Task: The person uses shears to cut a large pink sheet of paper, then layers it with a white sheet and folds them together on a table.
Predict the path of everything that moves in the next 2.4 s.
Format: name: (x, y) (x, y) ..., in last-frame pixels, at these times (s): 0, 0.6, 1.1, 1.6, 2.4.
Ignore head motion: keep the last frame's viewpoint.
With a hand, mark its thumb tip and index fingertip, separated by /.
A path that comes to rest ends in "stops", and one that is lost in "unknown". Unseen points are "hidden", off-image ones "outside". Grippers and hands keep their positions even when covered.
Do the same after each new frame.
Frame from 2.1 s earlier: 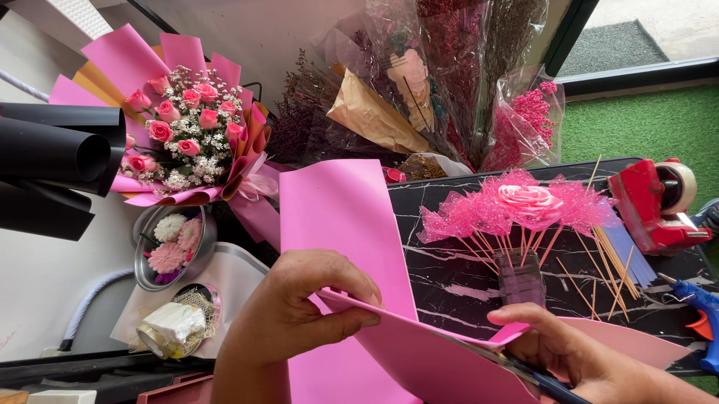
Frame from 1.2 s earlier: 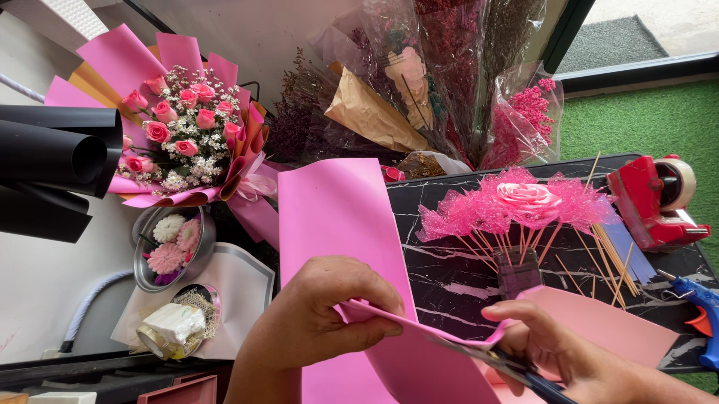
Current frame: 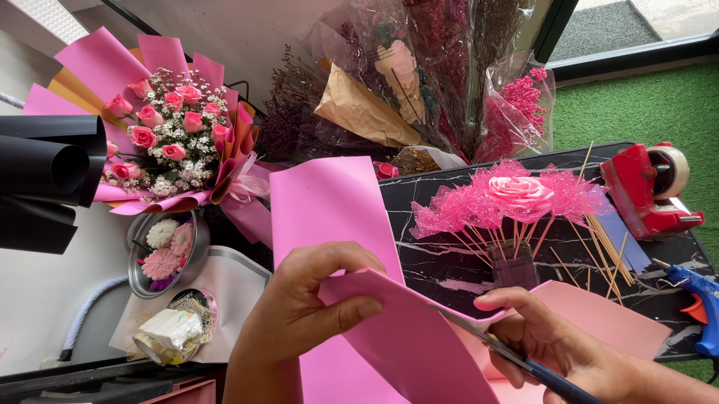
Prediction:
shears with dark blue handles: (498, 347) (494, 349) (489, 347) (486, 346) (474, 341)
left hand: (379, 303)/(382, 283) (399, 298)/(402, 298) (403, 299)/(404, 293) (399, 303)/(396, 301) (402, 287)/(392, 288)
right hand: (550, 398)/(478, 308) (543, 401)/(471, 302) (537, 400)/(464, 298) (531, 398)/(460, 291) (511, 394)/(454, 303)

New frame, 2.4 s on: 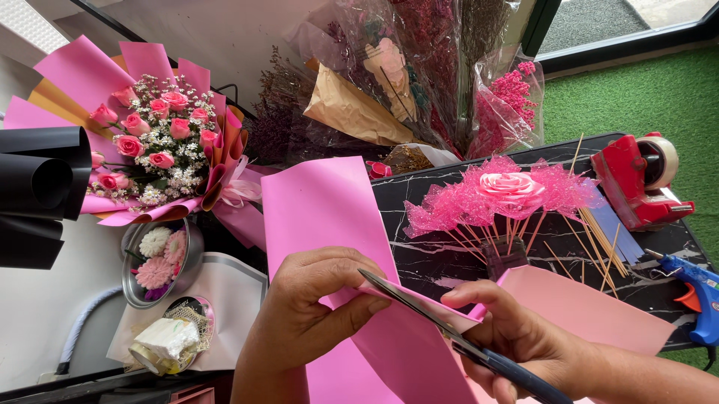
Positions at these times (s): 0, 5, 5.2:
shears with dark blue handles: (466, 346) (598, 271) (598, 271)
large folded pink and pale paper sheets: (416, 350) (197, 286) (226, 238)
left hand: (389, 296)/(379, 297) outside (106, 194)/(163, 181)
right hand: (503, 400)/(446, 306) (396, 308)/(392, 307) (389, 268)/(386, 262)

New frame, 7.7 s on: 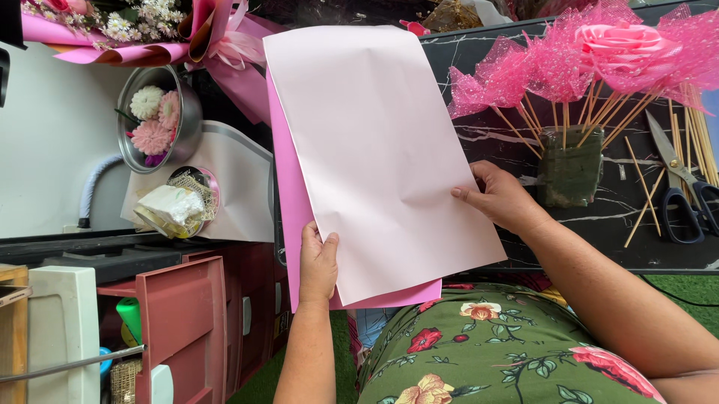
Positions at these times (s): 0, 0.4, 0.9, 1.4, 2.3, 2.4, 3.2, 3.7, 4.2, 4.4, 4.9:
large folded pink and pale paper sheets: (376, 163) (374, 159) (375, 158) (373, 159) (372, 164) (372, 164) (377, 165) (371, 188) (395, 241) (396, 245) (383, 194)
left hand: (333, 234)/(328, 223) (326, 228)/(326, 220) (331, 226)/(326, 222) (336, 235)/(303, 207) (333, 235)/(303, 208) (333, 235)/(303, 208) (329, 234)/(304, 207) (252, 253)/(270, 224) (304, 335)/(301, 304) (309, 344)/(308, 313) (326, 286)/(328, 292)
right hand: (456, 189)/(462, 184) (451, 184)/(456, 183) (449, 180)/(452, 180) (453, 190)/(458, 182) (463, 187)/(466, 175) (463, 187)/(466, 174) (463, 194)/(459, 166) (458, 213)/(440, 201) (521, 277)/(494, 279) (532, 293)/(501, 293) (502, 243)/(497, 244)

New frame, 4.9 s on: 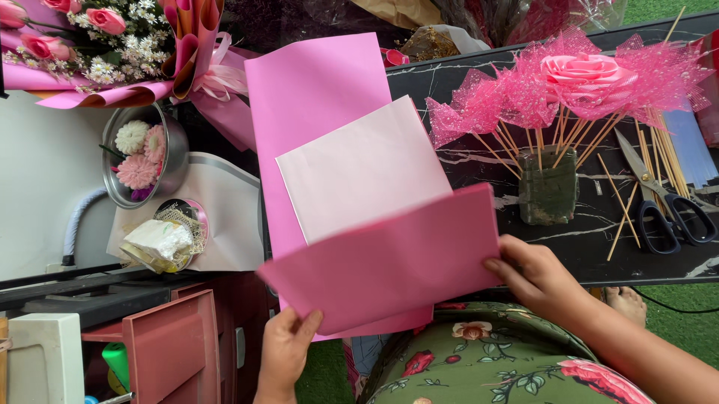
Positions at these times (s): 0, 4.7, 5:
large folded pink and pale paper sheets: (371, 219) (319, 246) (363, 212)
left hand: (319, 314)/(322, 320) (321, 397)/(317, 394) (310, 318)/(321, 302)
right hand: (489, 263)/(485, 263) (403, 244)/(396, 246) (456, 248)/(447, 240)

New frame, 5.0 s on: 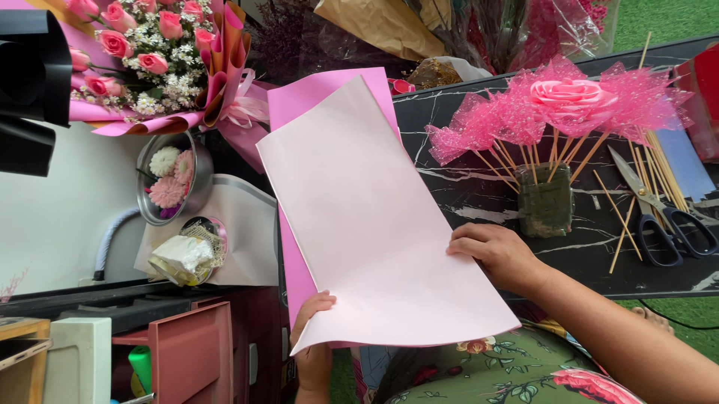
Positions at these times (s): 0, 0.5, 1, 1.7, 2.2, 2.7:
large folded pink and pale paper sheets: (371, 224) (368, 207) (362, 217) (364, 215) (361, 210) (360, 222)
left hand: (320, 321)/(331, 308) (343, 311)/(353, 304) (336, 320)/(352, 314) (337, 324)/(353, 317) (346, 328)/(353, 316) (350, 312)/(354, 305)
right hand: (459, 258)/(450, 251) (476, 252)/(465, 241) (423, 335)/(408, 322) (430, 347)/(414, 327) (419, 313)/(406, 307) (419, 307)/(408, 314)

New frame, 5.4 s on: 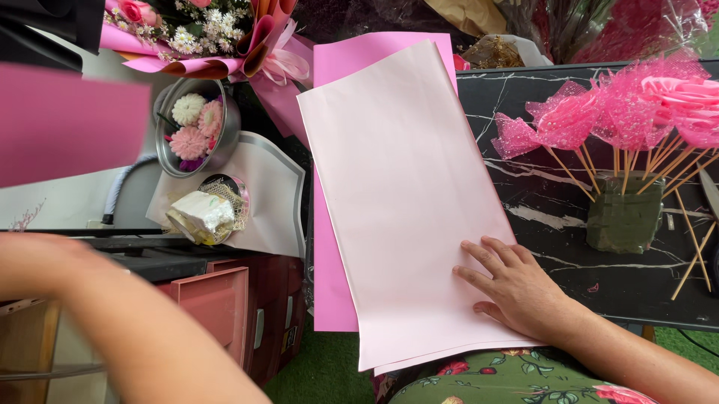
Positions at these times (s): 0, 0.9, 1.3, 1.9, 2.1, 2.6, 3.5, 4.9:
single pink and pale paper piece: (67, 126) (211, 140) (221, 141) stops
left hand: (31, 226)/(8, 223) (259, 204)/(253, 197) (278, 207)/(263, 188) (326, 327)/(339, 305) (365, 358)/(358, 317) (384, 369)/(362, 352) (364, 377)/(369, 372) (376, 377)/(371, 380)

